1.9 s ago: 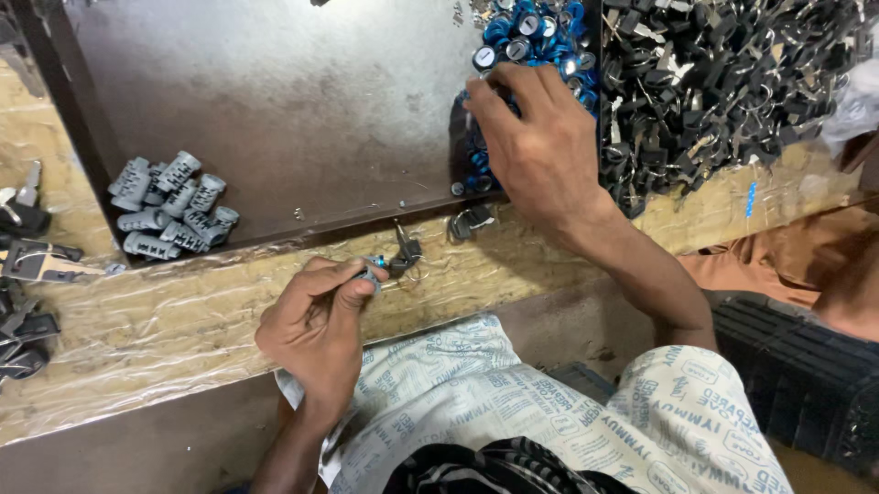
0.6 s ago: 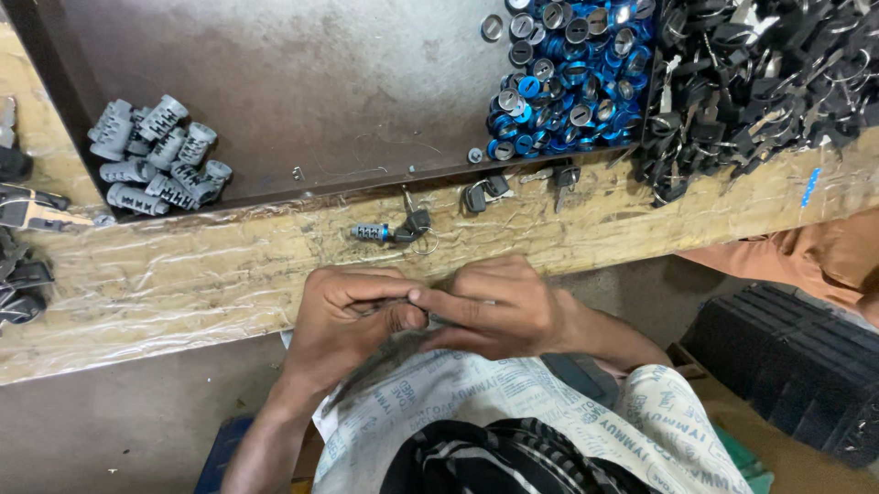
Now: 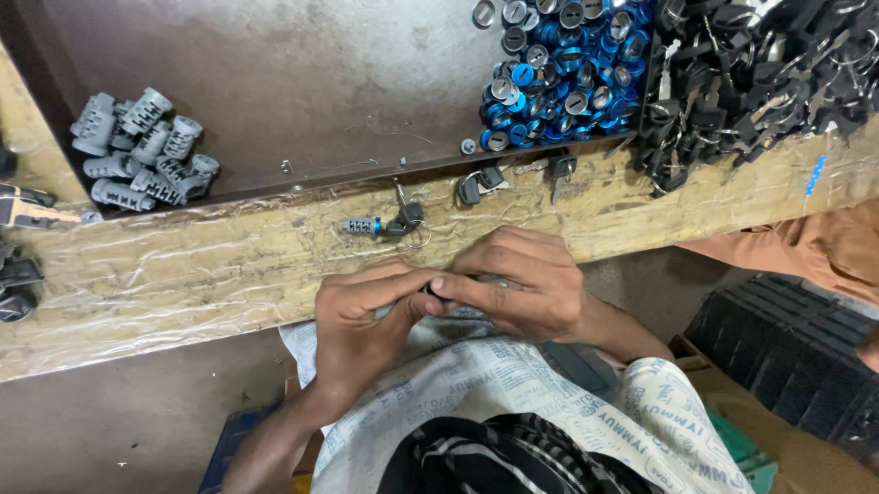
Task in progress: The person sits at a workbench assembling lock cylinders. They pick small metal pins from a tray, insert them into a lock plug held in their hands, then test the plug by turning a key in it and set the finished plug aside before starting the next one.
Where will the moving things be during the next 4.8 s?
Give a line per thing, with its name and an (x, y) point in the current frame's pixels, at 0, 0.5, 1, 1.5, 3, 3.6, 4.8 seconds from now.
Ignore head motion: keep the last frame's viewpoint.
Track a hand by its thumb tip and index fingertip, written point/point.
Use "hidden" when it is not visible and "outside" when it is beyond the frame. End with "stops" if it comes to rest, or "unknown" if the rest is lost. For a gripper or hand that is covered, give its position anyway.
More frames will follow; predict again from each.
grey lock plug: (430, 292) (414, 279) (424, 268) (436, 264) (454, 275) (464, 215) (464, 215)
blue metal lock cap: (433, 287) (509, 214) (525, 191) stops
left hand: (441, 301)/(448, 275) (420, 291)/(427, 260) (430, 273)/(419, 243) (414, 267)/(426, 243) (428, 269)/(429, 266) (417, 267)/(422, 268) (426, 278)/(442, 272)
right hand: (451, 297)/(437, 277) (504, 224)/(511, 199) (513, 226)/(526, 200) (440, 279)/(448, 247) (472, 289)/(458, 255) (475, 245)/(477, 201) (444, 284)/(443, 260)

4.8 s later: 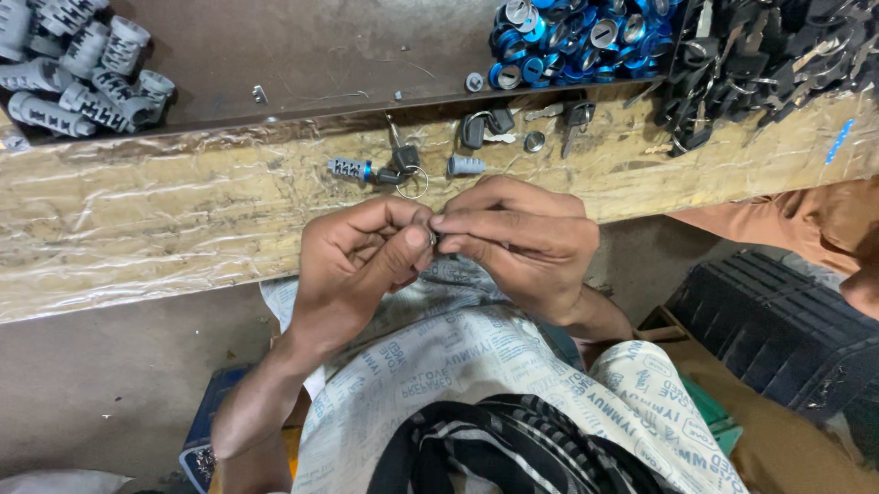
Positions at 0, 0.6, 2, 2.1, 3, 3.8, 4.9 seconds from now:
small metal lock insert: (431, 236) (419, 239) (308, 218) (307, 218) (363, 233) (419, 271) (429, 273)
left hand: (419, 235)/(437, 230) (414, 243)/(418, 239) (292, 216)/(304, 218) (290, 216)/(303, 221) (351, 229)/(359, 227) (406, 265)/(421, 261) (412, 269)/(427, 263)
right hand: (439, 242)/(440, 215) (432, 245)/(430, 224) (408, 196)/(421, 180) (410, 194)/(417, 182) (429, 197)/(439, 190) (424, 266)/(445, 263) (422, 275)/(450, 264)

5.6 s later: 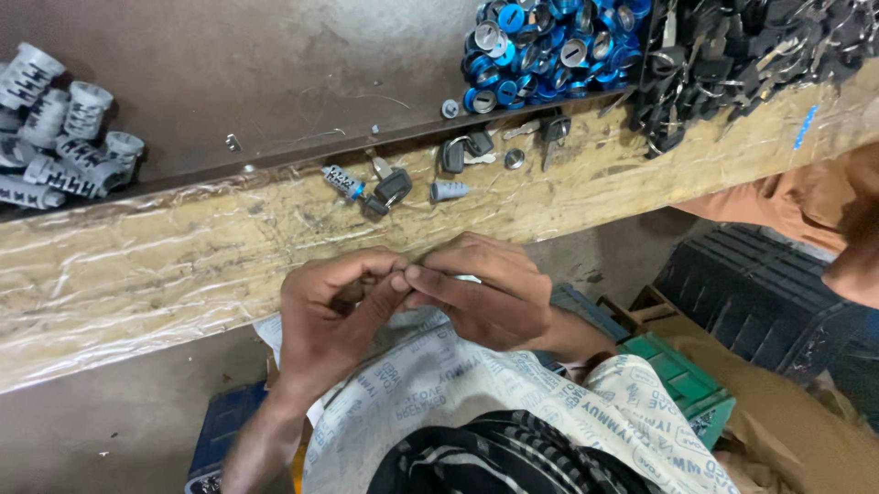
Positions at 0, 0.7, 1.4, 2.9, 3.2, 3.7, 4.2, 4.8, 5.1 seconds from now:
grey lock plug: (449, 191) (438, 201) (425, 285) (395, 284) (396, 298) (389, 273) (400, 275) (416, 303) (388, 291)
blue metal lock cap: (515, 159) (515, 159) (515, 159) (515, 159) (515, 159) (503, 169) (468, 195) (422, 296) (393, 284)
left hand: (408, 282)/(414, 268) (385, 268)/(396, 278) (398, 276)/(407, 281) (358, 272)/(351, 258) (382, 298)/(373, 286) (384, 266)/(377, 256) (390, 266)/(390, 262) (417, 294)/(408, 285) (412, 312)/(416, 293)
right hand: (408, 287)/(413, 271) (451, 217)/(460, 195) (456, 263)/(422, 256) (410, 304)/(407, 272) (378, 326)/(401, 297) (478, 184)/(494, 182) (464, 212)/(476, 189) (425, 312)/(424, 278) (401, 323)/(413, 299)

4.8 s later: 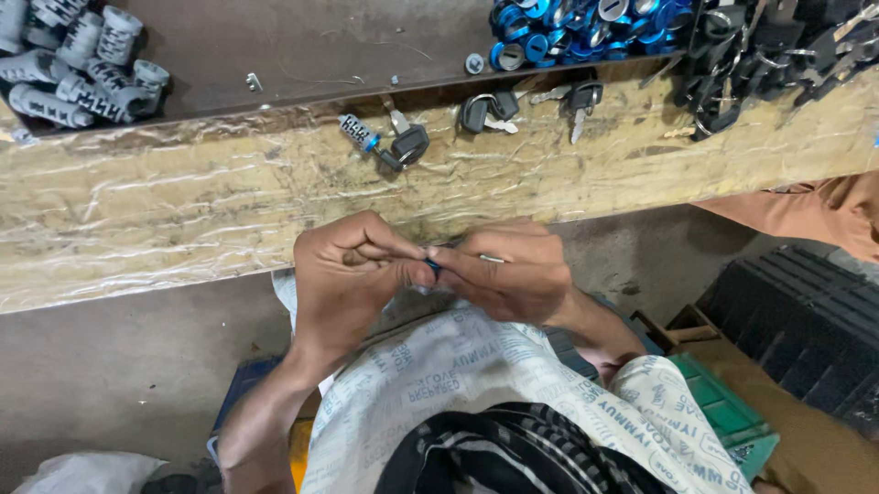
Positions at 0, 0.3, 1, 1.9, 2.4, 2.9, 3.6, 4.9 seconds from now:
grey lock plug: (427, 273) (400, 257) (318, 209) (348, 233) (379, 225) hidden hidden hidden
blue metal lock cap: (433, 265) (403, 247) (315, 195) (350, 232) (376, 222) hidden hidden hidden
blue-capped lock plug with black keys inserted: (389, 145) (389, 145) (384, 173) (410, 242) (398, 225) hidden hidden hidden
small metal lock insert: (254, 82) (254, 82) (254, 82) (254, 82) (254, 82) (254, 82) (259, 66) (353, 233)
left hand: (430, 266)/(422, 256) (424, 284)/(430, 266) (322, 203)/(335, 187) (369, 237)/(365, 216) (381, 235)/(388, 213) (322, 188)/(323, 181) (292, 170)/(295, 167) (367, 229)/(391, 214)
right hand: (437, 286)/(438, 248) (411, 294)/(424, 268) (393, 186)/(406, 161) (420, 249)/(420, 229) (407, 237)/(397, 214) outside (345, 111)/(290, 74) (399, 221)/(378, 225)

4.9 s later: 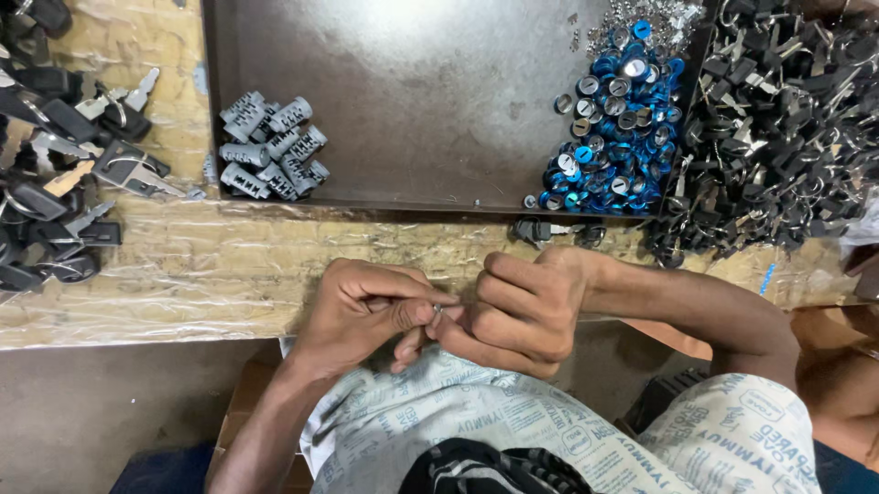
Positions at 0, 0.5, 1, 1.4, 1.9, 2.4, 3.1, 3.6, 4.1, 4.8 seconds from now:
small metal lock insert: (437, 309) (420, 287) (403, 266) (389, 249) (438, 269) (477, 289) (443, 268) (418, 252) (434, 272) (455, 299)
left hand: (429, 307)/(449, 298) (385, 246)/(386, 239) (395, 258)/(392, 248) (380, 257)/(382, 252) (426, 272)/(432, 272) (465, 286)/(458, 279) (413, 254)/(414, 261) (415, 253)/(412, 258) (394, 254)/(400, 258) (438, 298)/(447, 297)

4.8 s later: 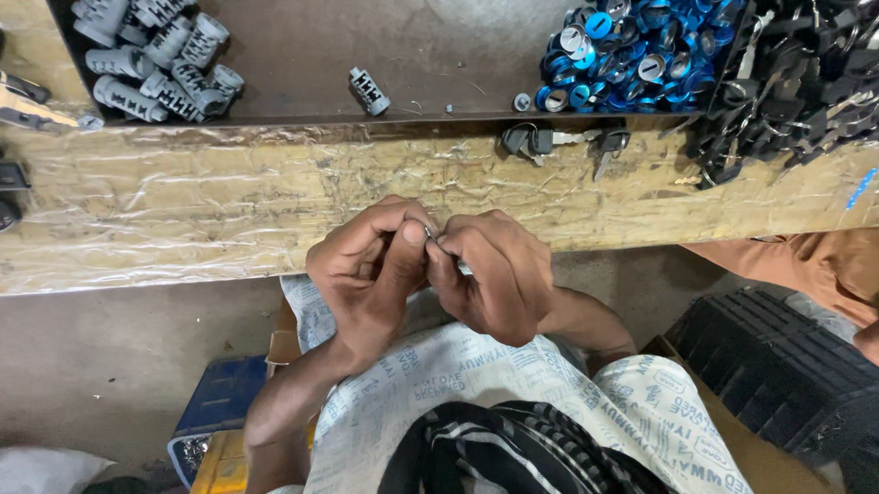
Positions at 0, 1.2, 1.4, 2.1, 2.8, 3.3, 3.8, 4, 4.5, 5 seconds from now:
grey lock plug: (368, 91) (429, 28) (465, 98) (440, 230) (428, 238) (413, 259) (418, 251) (409, 240) (403, 230) (398, 213)
small metal lock insert: (429, 232) (356, 197) (369, 202) (419, 225) hidden hidden hidden hidden hidden hidden
left hand: (415, 230)/(428, 228) (352, 202)/(368, 212) (354, 201)/(375, 218) (411, 222)/(410, 229) (402, 229)/(397, 237) (400, 250)/(393, 259) (397, 245)/(390, 257) (397, 237)/(388, 223) (404, 223)/(402, 212) (392, 214)/(396, 201)
right hand: (433, 235)/(451, 236) (441, 55)/(434, 14) (467, 121)/(461, 84) (439, 242)/(444, 210) (429, 253)/(436, 225) (418, 270)/(421, 242) (419, 266)/(426, 234) (409, 248)/(417, 225) (498, 172)/(495, 148) (568, 17)/(552, 11)

